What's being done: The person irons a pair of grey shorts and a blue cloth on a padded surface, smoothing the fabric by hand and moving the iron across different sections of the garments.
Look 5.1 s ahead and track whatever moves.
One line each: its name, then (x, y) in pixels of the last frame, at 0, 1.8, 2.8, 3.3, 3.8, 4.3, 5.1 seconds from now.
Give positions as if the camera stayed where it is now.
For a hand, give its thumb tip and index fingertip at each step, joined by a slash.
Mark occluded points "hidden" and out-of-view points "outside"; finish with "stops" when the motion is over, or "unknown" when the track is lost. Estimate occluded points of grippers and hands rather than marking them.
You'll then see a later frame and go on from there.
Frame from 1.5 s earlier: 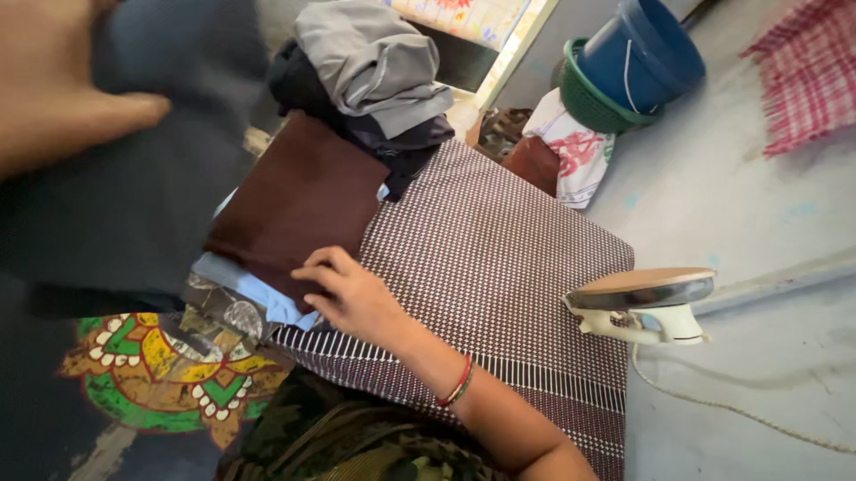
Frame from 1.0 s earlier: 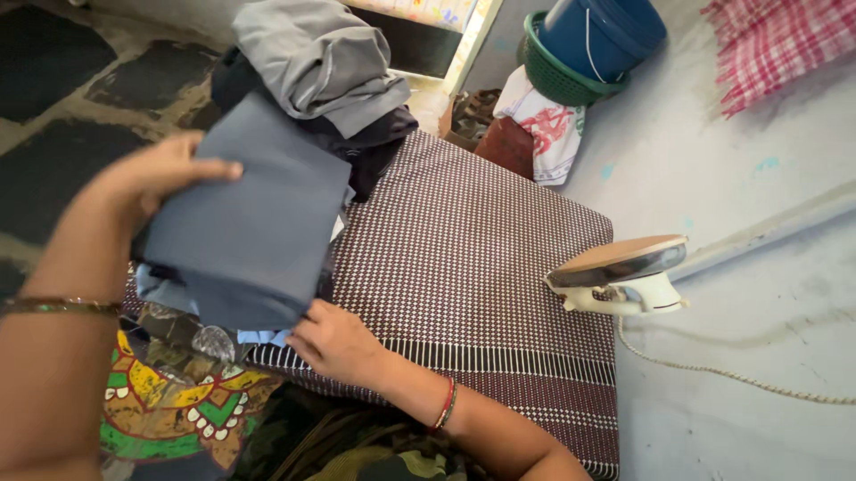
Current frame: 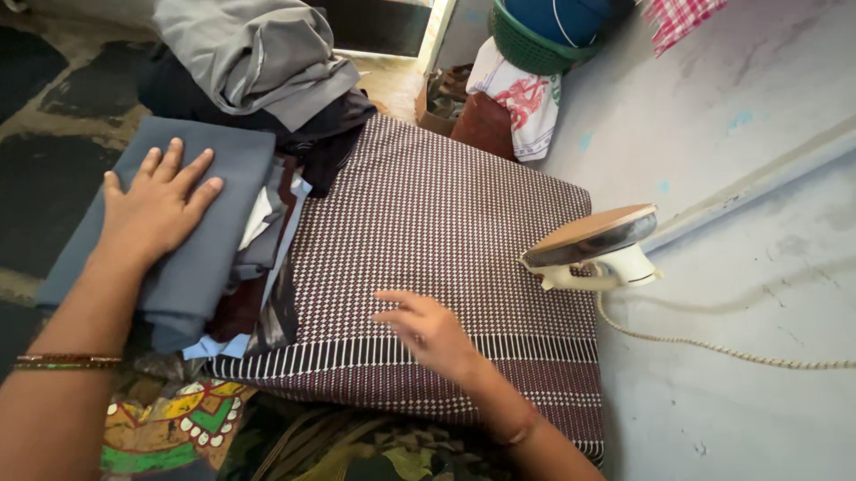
folded blue-grey cloth: (167, 227) (228, 225) stops
grey shorts with cream strips: (257, 56) (372, 80) (488, 200) (433, 280) (420, 268) stops
cream electric iron: (593, 249) (593, 249) (593, 249) (593, 249) (601, 245) (604, 217) (636, 218)
left hand: (218, 189)/(207, 154) outside (439, 364)/(450, 305) (405, 362)/(403, 314) (418, 346)/(422, 299) (391, 345)/(397, 299) (403, 337)/(431, 319)
right hand: (386, 328)/(373, 322) (481, 297)/(471, 288) (465, 285)/(447, 241) (624, 322)/(633, 314) (601, 261)/(610, 257) (618, 229)/(621, 215) (486, 320)/(505, 267)

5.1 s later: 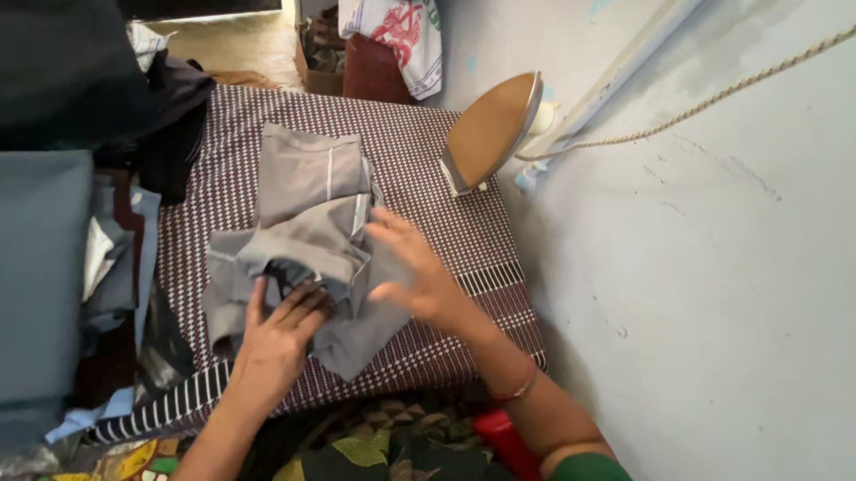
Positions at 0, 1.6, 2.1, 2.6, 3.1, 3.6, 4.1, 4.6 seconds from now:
grey shorts with cream strips: (308, 254) (278, 86) (324, 275) (318, 282) (318, 288) (317, 287) (327, 278) (329, 284)
left hand: (305, 333)/(330, 304) (111, 347)/(121, 294) (198, 440)/(193, 404) (262, 387)/(267, 357) (255, 430)/(270, 395) (343, 405)/(343, 359) (374, 407)/(360, 355) (365, 383)/(367, 355)

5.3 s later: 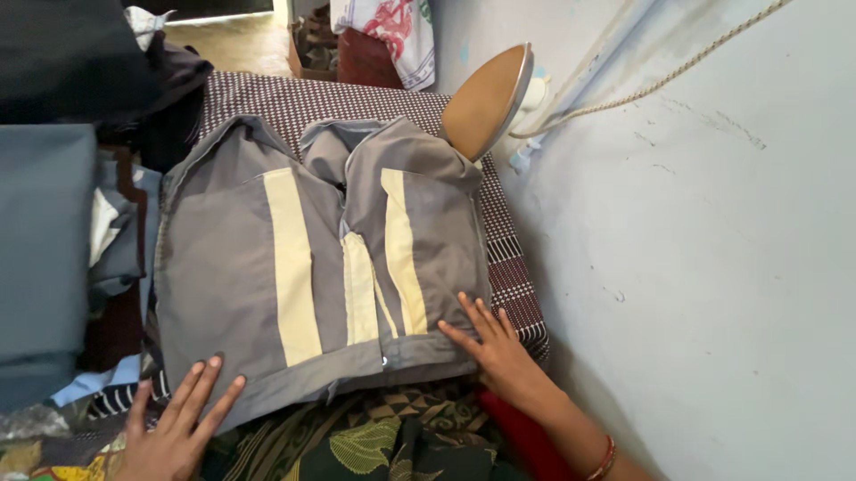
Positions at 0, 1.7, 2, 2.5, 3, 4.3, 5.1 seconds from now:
grey shorts with cream strips: (328, 261) outside (321, 191) (329, 206) (324, 229) stops
left hand: (223, 432)/(238, 377) outside (191, 314)/(246, 266) (170, 389)/(242, 326) (222, 394)/(246, 337) (315, 309)/(312, 301) (346, 317)/(341, 309)
right hand: (482, 372)/(442, 324) outside (487, 248)/(466, 227) (502, 309)/(466, 284) (481, 295)/(467, 276) (388, 349)/(379, 326) (386, 333)/(386, 315)

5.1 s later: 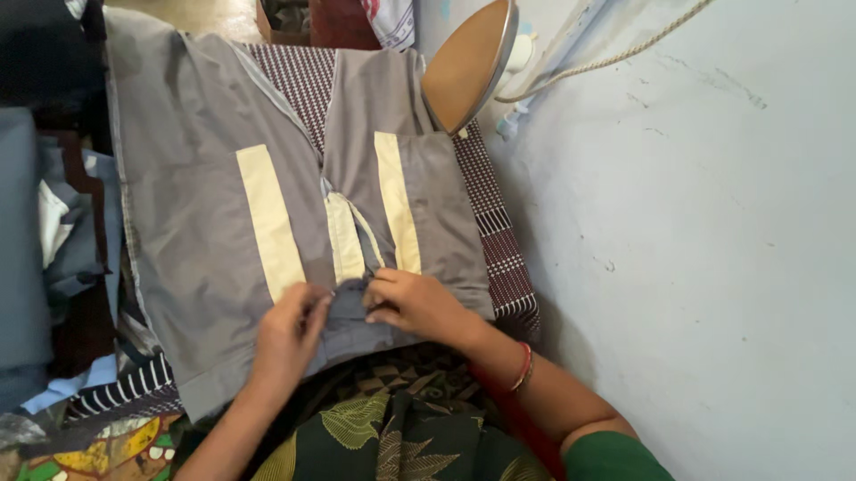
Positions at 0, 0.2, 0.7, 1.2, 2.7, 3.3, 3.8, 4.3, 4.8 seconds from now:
cream electric iron: (475, 67) (475, 67) (475, 67) (475, 67) (475, 67) (475, 67) (476, 78) (450, 101) (429, 224)
left hand: (329, 304)/(323, 296) (322, 300)/(315, 296) (335, 317)/(332, 304) (333, 318)/(330, 305) (360, 368)/(361, 311) (393, 321)/(405, 282) (398, 304)/(404, 278) (397, 306)/(403, 285) (393, 332)/(404, 297)
right hand: (372, 319)/(371, 300) (378, 325)/(365, 303) (371, 337)/(366, 312) (374, 323)/(368, 310) (340, 247)/(329, 212) (284, 199)/(264, 177) (518, 99)/(514, 92) (488, 82)/(501, 64) (437, 207)/(447, 178)

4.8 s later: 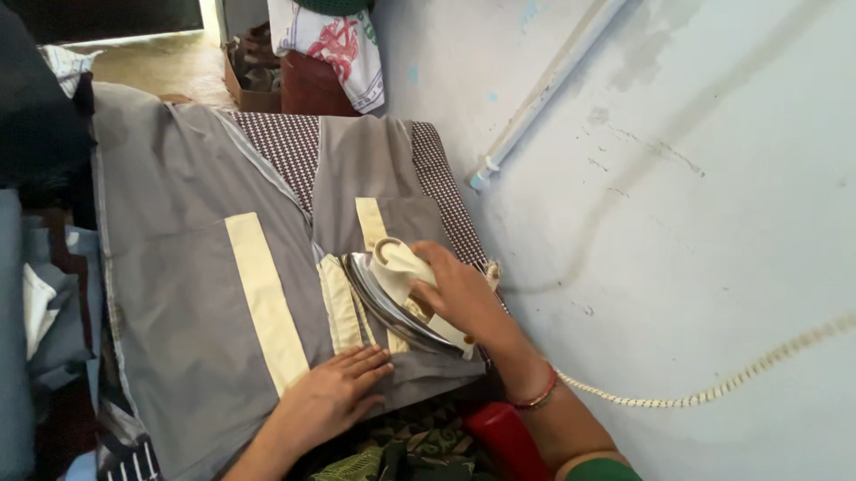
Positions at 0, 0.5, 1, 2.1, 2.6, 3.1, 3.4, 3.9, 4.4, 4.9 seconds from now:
cream electric iron: (408, 297) (363, 225) (375, 252) (379, 237) (350, 169) (383, 206) (375, 159) (418, 251) (397, 169) (503, 252)
left hand: (379, 401)/(387, 363) (376, 396)/(385, 361) (374, 398)/(380, 362) (385, 398)/(395, 352) (380, 379)/(389, 348) (361, 241)/(359, 204) (323, 163)/(310, 130) (396, 234)/(387, 199) (375, 280)/(367, 254) (378, 225)/(368, 218)
right hand: (414, 276)/(421, 247) (363, 197)/(360, 165) (374, 219)/(379, 183) (375, 208)/(380, 176) (346, 139)/(355, 110) (383, 178)/(393, 147) (372, 131)/(380, 104) (413, 218)/(415, 182) (392, 142)/(400, 106) (509, 232)/(514, 193)

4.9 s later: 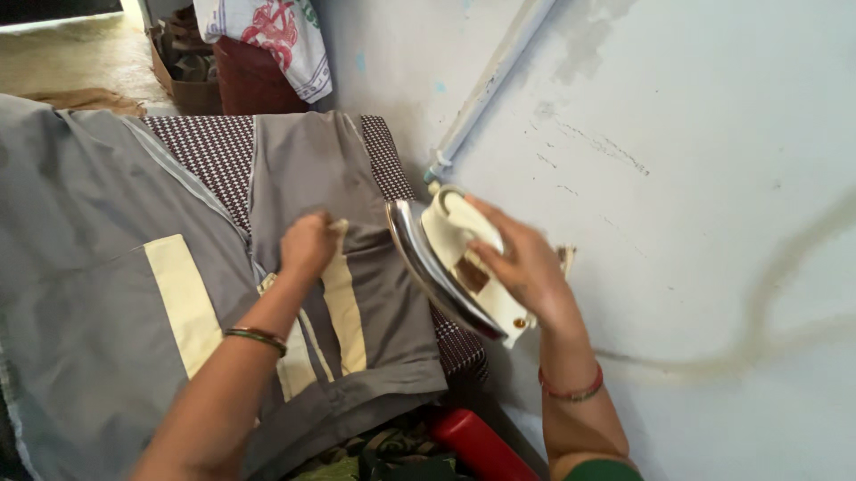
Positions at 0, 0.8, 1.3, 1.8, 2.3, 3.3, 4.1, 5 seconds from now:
cream electric iron: (457, 267) (369, 260) (391, 303) (350, 252) (333, 264) (294, 169) (331, 213) (401, 271)
left hand: (336, 230)/(324, 223) (296, 229)/(299, 207) (296, 230)/(301, 204) (297, 232)/(301, 204) (282, 215)/(280, 190) (266, 215)/(257, 203) (270, 211)/(266, 200) (298, 232)/(305, 220)
right hand: (465, 243)/(469, 199) (369, 239)/(366, 198) (391, 278)/(387, 233) (351, 226)/(348, 184) (333, 242)/(326, 195) (292, 134)/(290, 101) (329, 185)/(331, 145) (405, 244)/(402, 207)

